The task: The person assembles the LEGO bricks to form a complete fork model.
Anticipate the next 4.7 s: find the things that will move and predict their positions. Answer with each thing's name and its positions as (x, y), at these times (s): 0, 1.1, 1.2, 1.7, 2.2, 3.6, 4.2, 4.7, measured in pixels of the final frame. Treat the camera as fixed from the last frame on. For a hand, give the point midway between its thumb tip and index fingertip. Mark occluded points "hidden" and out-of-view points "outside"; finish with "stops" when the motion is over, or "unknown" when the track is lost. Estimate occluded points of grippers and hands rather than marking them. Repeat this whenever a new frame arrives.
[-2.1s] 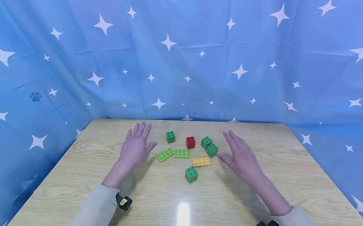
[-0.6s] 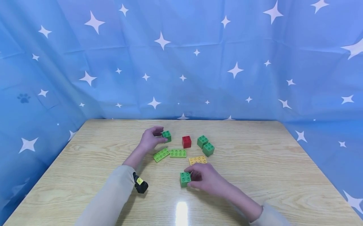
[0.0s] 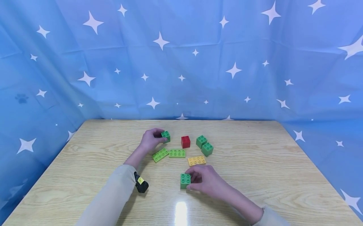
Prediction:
green square brick: (166, 136) (167, 152) (169, 156) (175, 168) (179, 170) (181, 170) stops
left hand: (169, 136) (171, 151) (173, 156) (179, 168) (184, 169) (186, 170) (186, 170) (182, 168)

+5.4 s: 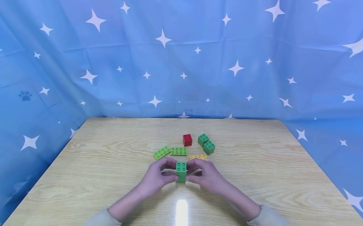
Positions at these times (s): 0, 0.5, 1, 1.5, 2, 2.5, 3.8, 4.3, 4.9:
green square brick: (181, 168) (155, 153) (137, 148) stops
green square brick: (181, 178) (156, 162) (139, 157) stops
lime green flat plate: (162, 153) (162, 153) (162, 153) (162, 153) (162, 153) (162, 153) (163, 152) (163, 156) (166, 164)
lime green flat plate: (179, 151) (179, 151) (179, 151) (179, 151) (179, 151) (179, 151) (179, 152) (180, 158) (185, 165)
left hand: (183, 171) (158, 155) (138, 150) (138, 150) (134, 144) (148, 143) (167, 153) (165, 157) (170, 165)
right hand: (188, 173) (164, 156) (145, 150) (144, 152) (159, 151) (186, 149) (184, 154) (187, 160) (192, 166)

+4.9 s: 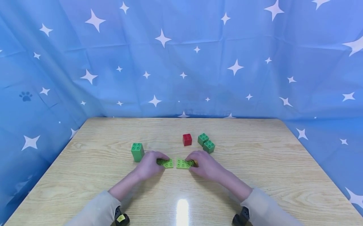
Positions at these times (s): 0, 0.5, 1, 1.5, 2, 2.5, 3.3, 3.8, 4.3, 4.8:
green square brick: (209, 147) (209, 147) (209, 147) (209, 147) (209, 147) (209, 147) (208, 146) (194, 158) (192, 162) (191, 162)
right hand: (192, 166) (193, 166) (192, 167) (192, 167) (193, 160) (217, 139) (212, 143) (201, 157) (197, 161) (196, 161)

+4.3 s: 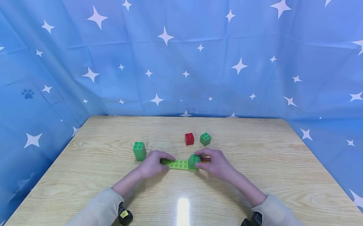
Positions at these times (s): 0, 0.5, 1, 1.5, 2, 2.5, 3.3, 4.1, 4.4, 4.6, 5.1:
red square brick: (189, 139) (189, 139) (189, 139) (189, 139) (189, 139) (189, 139) (189, 139) (189, 140) (187, 141) (185, 143) (180, 157)
right hand: (200, 161) (198, 161) (197, 161) (196, 162) (196, 162) (197, 162) (200, 138) (193, 139) (191, 140) (189, 142) (185, 156)

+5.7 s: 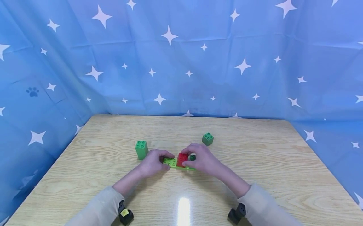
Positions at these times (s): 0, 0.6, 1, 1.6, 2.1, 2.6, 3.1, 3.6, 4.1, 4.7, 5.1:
green square brick: (208, 139) (208, 139) (208, 139) (208, 139) (208, 139) (208, 139) (208, 139) (208, 139) (207, 139) (193, 137) (179, 142)
right hand: (186, 160) (185, 160) (184, 160) (183, 160) (184, 160) (184, 159) (208, 133) (214, 135) (212, 137) (198, 135) (184, 141)

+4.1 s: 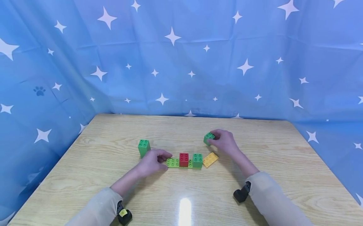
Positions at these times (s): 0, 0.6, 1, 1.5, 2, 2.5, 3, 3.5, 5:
green square brick: (209, 139) (195, 136) (181, 141) (173, 155) (172, 158) stops
right hand: (214, 137) (200, 135) (186, 140) (177, 154) (175, 158) (176, 159) (175, 159) (174, 160) (218, 155)

